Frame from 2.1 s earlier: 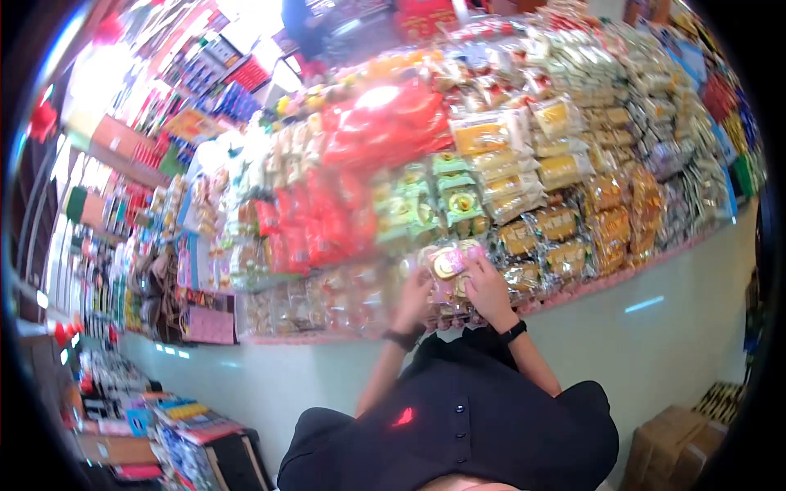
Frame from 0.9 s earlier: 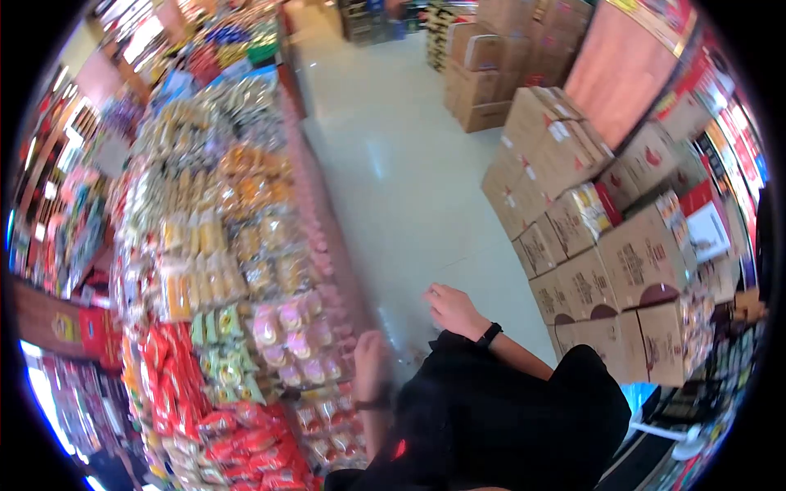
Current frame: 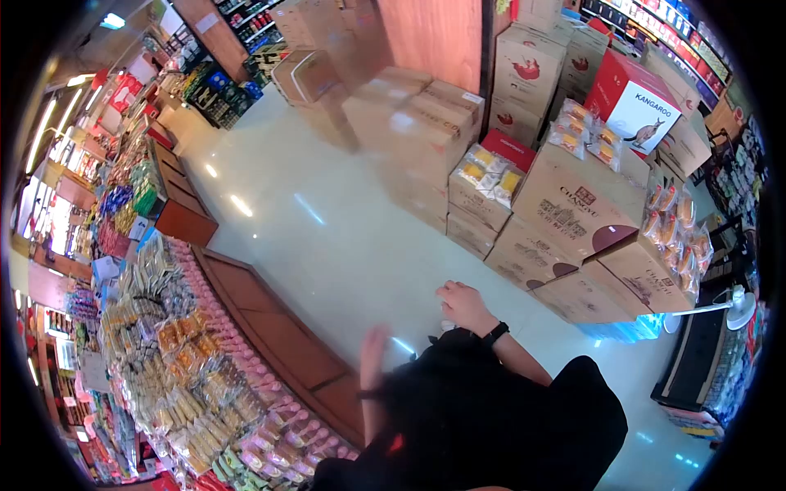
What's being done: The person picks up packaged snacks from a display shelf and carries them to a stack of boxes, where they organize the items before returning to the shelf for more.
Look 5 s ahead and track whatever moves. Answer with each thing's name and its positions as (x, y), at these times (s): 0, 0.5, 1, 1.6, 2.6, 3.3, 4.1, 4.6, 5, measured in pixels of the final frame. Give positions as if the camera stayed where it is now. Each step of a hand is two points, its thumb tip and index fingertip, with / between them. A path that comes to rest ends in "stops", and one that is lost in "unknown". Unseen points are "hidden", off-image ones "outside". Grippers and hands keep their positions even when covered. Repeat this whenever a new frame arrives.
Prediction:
yellow cake packet with white end: (472, 173) (472, 173) (472, 173) (479, 173) (451, 233) (403, 327) (399, 445) outside (395, 488)
left hand: (382, 331)/(387, 326) (442, 252)/(446, 251) (459, 186)/(457, 189) (471, 181)/(464, 180) (454, 237)/(449, 239) (408, 346)/(398, 344) (411, 455)/(404, 450) outside (415, 487)/(408, 487)
right hand: (447, 305)/(442, 296) (499, 264)/(498, 256) (479, 214)/(479, 209) (490, 194)/(485, 188) (464, 229)/(457, 222) (411, 307)/(391, 300) (392, 424)/(369, 429) (366, 485)/(350, 488) (380, 478)/(362, 480)

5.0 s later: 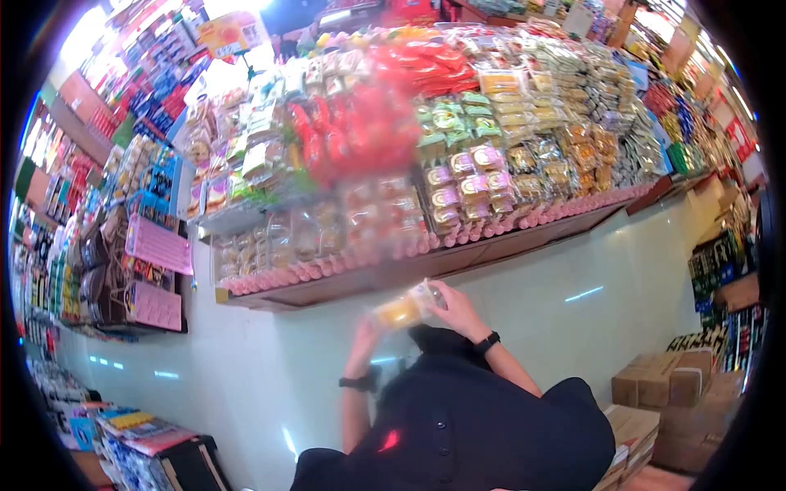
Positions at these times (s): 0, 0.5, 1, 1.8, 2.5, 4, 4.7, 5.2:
yellow cake packet with white end: (404, 309) (447, 329) (529, 312) (587, 277) (587, 168) (553, 100) stops
left hand: (388, 324)/(386, 310) (429, 340)/(427, 325) (514, 312)/(515, 300) (580, 267)/(571, 259) (570, 166)/(565, 160) (581, 137)/(576, 139) (587, 235)/(578, 234) (603, 365)/(596, 365)
right hand: (427, 304)/(432, 281) (470, 330)/(476, 309) (542, 322)/(551, 307) (591, 293)/(596, 283) (602, 180)/(604, 168) (588, 152)/(582, 143) (586, 197)/(576, 188) (600, 319)/(592, 325)

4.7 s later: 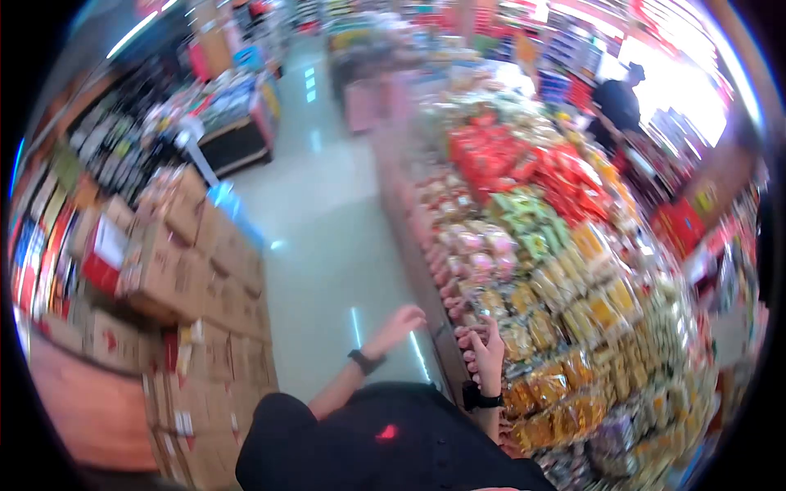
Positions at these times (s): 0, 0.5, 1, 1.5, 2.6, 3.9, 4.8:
yellow cake packet with white end: hidden (189, 333) (189, 333) (189, 333) hidden (319, 375) (422, 419)
left hand: (421, 321)/(424, 317) (281, 362)/(285, 360) (239, 391)/(242, 389) (202, 357)/(205, 357) (195, 327)/(199, 329) (284, 355)/(298, 360) (414, 397)/(415, 397)
right hand: (473, 334)/(481, 318) (327, 341)/(322, 327) (244, 348)/(239, 342) (214, 330)/(211, 326) (194, 329)/(198, 329) (263, 294)/(266, 282) (437, 385)/(443, 380)

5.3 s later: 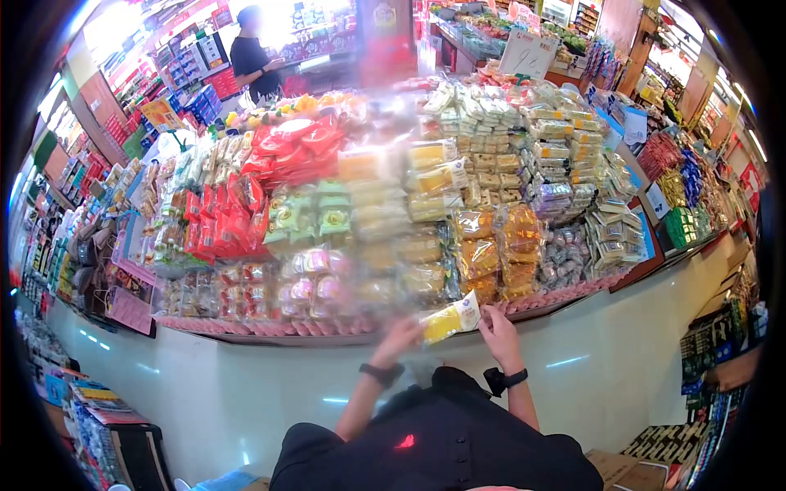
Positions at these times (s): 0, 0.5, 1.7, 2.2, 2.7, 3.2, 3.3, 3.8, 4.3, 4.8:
yellow cake packet with white end: (448, 320) (442, 239) (433, 153) stops
left hand: (424, 326)/(425, 330) (420, 246)/(416, 242) (444, 195)/(441, 189) (398, 317)/(395, 309) (381, 458)/(378, 450) outside outside outside outside outside
right hand: (481, 323)/(487, 309) (472, 245)/(474, 233) (455, 203)/(453, 184) (426, 302)/(413, 290) (388, 428)/(375, 429) outside outside outside outside outside

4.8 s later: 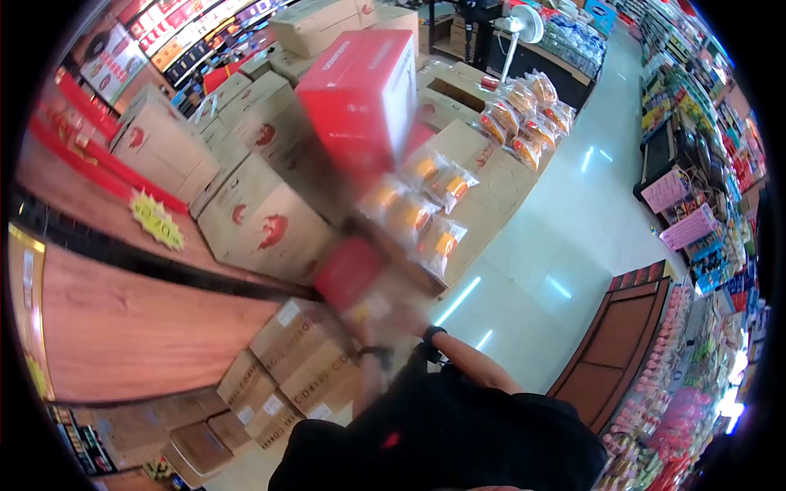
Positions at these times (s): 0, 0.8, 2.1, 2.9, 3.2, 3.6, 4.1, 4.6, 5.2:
yellow cake packet with white end: (365, 312) (392, 319) outside outside hidden hidden hidden hidden hidden
left hand: (359, 314)/(354, 311) (375, 320)/(378, 322) outside outside outside unknown
right hand: (389, 320)/(387, 315) (399, 319)/(400, 313) outside outside unknown

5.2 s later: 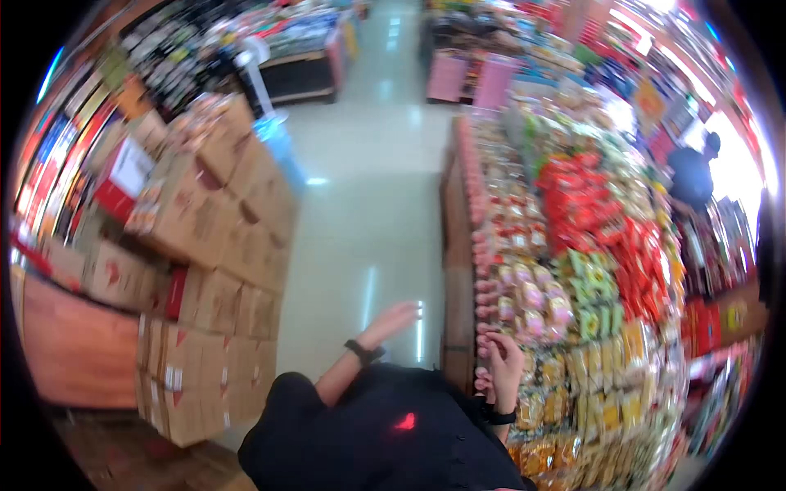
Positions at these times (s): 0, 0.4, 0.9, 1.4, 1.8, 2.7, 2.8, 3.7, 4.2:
small clear packet of orange pastry: hidden (149, 220) (149, 220) (149, 220) (149, 220) (216, 178) (244, 165) (389, 142) (424, 123)
left hand: (413, 314)/(418, 307) (309, 306)/(317, 301) (256, 263)/(261, 259) (187, 251)/(192, 247) (148, 245)/(155, 246) (208, 189)/(211, 193) (234, 170)/(235, 174) (379, 139)/(386, 144) (423, 118)/(427, 128)
right hand: (491, 345)/(489, 337) (397, 293)/(393, 287) (308, 233)/(306, 232) (214, 203)/(211, 203) (159, 214)/(154, 207) (218, 176)/(226, 167) (245, 166)/(256, 154) (391, 147)/(401, 140) (425, 128)/(433, 129)

